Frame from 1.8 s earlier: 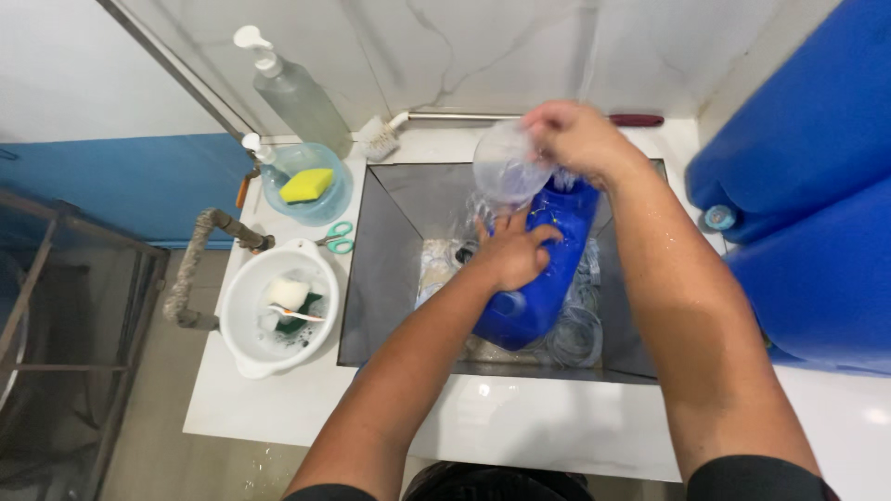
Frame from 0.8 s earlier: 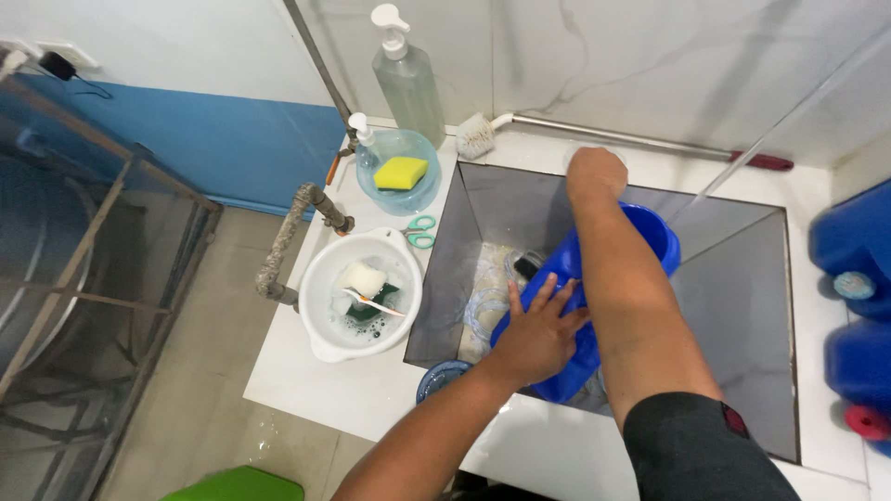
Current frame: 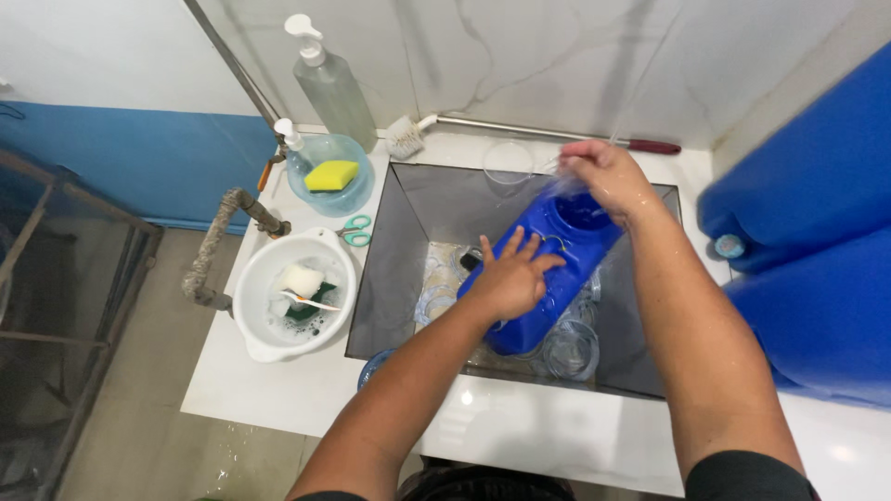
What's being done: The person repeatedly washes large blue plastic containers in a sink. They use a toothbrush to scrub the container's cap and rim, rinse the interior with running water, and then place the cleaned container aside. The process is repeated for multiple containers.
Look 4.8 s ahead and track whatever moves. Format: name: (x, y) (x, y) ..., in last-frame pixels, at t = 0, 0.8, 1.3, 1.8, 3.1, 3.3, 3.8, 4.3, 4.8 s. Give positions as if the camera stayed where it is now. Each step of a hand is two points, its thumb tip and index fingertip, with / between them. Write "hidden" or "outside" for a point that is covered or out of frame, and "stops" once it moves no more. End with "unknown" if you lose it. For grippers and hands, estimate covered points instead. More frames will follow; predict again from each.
dark blue jerry can with red and green spigot: (546, 267) (523, 171) (529, 180) (565, 248) (553, 287) (551, 292) (539, 288) (538, 267) (522, 268)
left hand: (538, 287)/(557, 261) (328, 212)/(376, 207) (411, 293)/(376, 187) (522, 290)/(473, 203) (550, 344)/(545, 251) (545, 344)/(542, 252) (536, 330)/(523, 240) (484, 275)/(425, 218) (462, 295)/(401, 228)
right hand: (568, 166)/(561, 157) (636, 80)/(684, 60) (551, 264)/(536, 268) (670, 118)/(665, 116) (562, 189)/(553, 173) (536, 206)/(532, 208) (531, 217)/(531, 201) (588, 130)/(583, 120) (628, 163)/(625, 169)

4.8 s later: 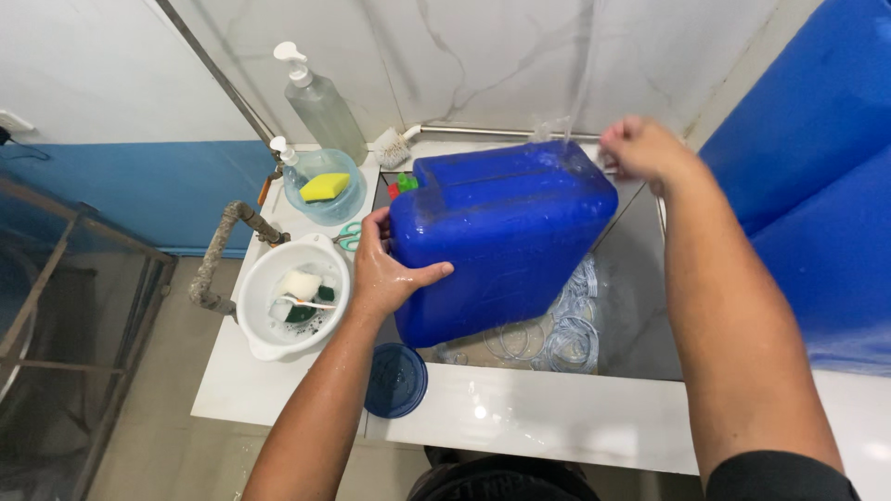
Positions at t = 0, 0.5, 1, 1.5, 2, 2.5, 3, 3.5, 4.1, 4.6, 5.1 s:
dark blue jerry can with red and green spigot: (501, 239) (552, 277) (699, 341) outside outside outside outside stops
clear plastic inner lid: (512, 152) (512, 152) (512, 152) (512, 152) (512, 152) (512, 152) (512, 152) (512, 152) (548, 208) (604, 288) hidden
dark blue round screw cap: (393, 380) (393, 380) (393, 380) (393, 380) (393, 380) (393, 380) (393, 380) (427, 361) (462, 268) (588, 174) (485, 221)
left hand: (449, 269)/(390, 212) (397, 351)/(399, 246) (578, 395)/(590, 255) outside outside outside outside/(766, 441) (449, 410)/(410, 331) (467, 284)/(447, 260) (587, 162)/(580, 158) (474, 216)/(475, 197)
right hand: (602, 143)/(599, 149) (734, 273)/(677, 265) (830, 490)/(783, 435) outside outside outside outside (562, 249)/(564, 248) (562, 202)/(566, 183) (612, 264)/(611, 260) (576, 213)/(568, 201)

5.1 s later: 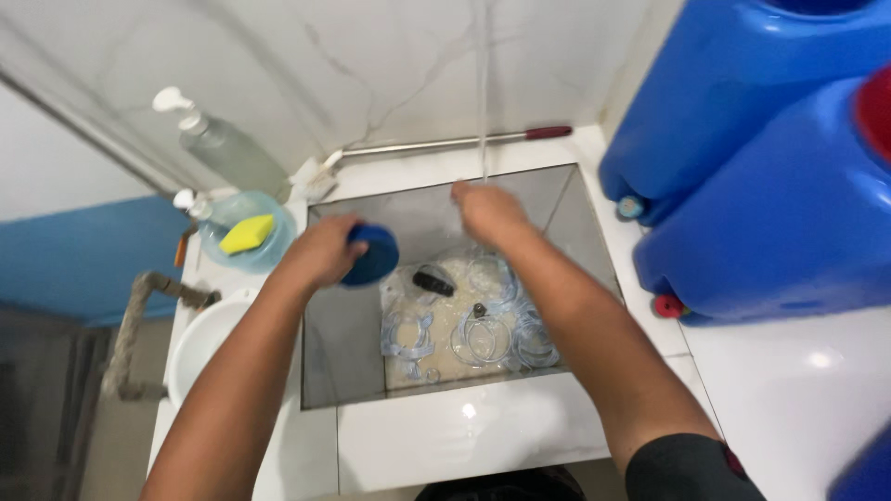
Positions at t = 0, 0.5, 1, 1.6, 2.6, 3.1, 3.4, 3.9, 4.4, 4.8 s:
dark blue round screw cap: (366, 255) (610, 306) outside outside hidden hidden hidden hidden hidden hidden
blue jerry can marked LR with faded red cap: hidden hidden hidden hidden outside outside outside outside outside (27, 453)
lime green jerry can: outside outside outside outside outside (248, 499) outside outside outside outside
left hand: (365, 246)/(362, 225) (586, 299)/(580, 268) outside outside outside outside outside outside outside outside
right hand: (473, 209)/(463, 199) (649, 289)/(618, 279) outside outside outside outside outside outside outside (251, 370)/(254, 365)

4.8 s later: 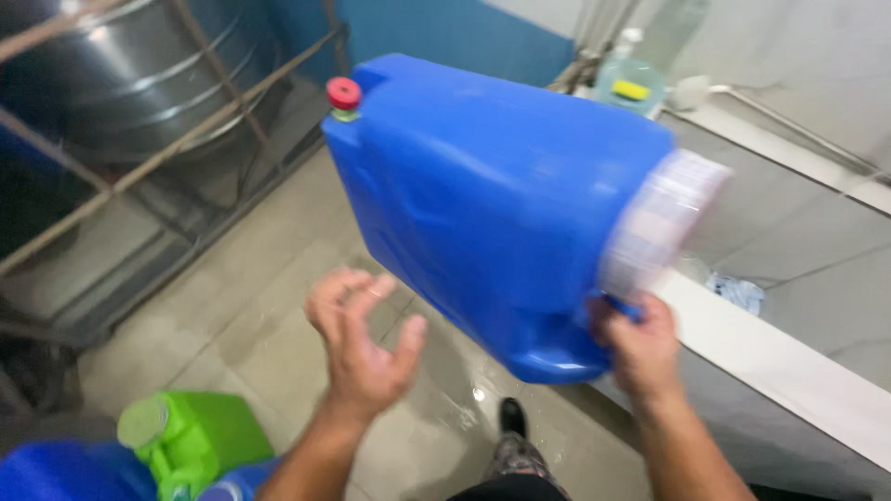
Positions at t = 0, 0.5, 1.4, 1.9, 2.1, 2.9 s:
blue jerry can marked LR with faded red cap: (501, 216) outside (858, 230) (846, 229) (817, 222) (747, 206)
white and orange toothbrush: hidden (560, 197) (560, 197) (560, 197) (560, 197) (580, 177)
left hand: (427, 316)/(394, 277) (783, 94)/(829, 15) (804, 228)/(798, 230) (803, 246)/(811, 230) (796, 258)/(817, 234) (772, 269)/(781, 233)
right hand: (601, 315)/(604, 313) (879, 411)/outside outside outside (862, 165)/(852, 161) (608, 190)/(595, 179)

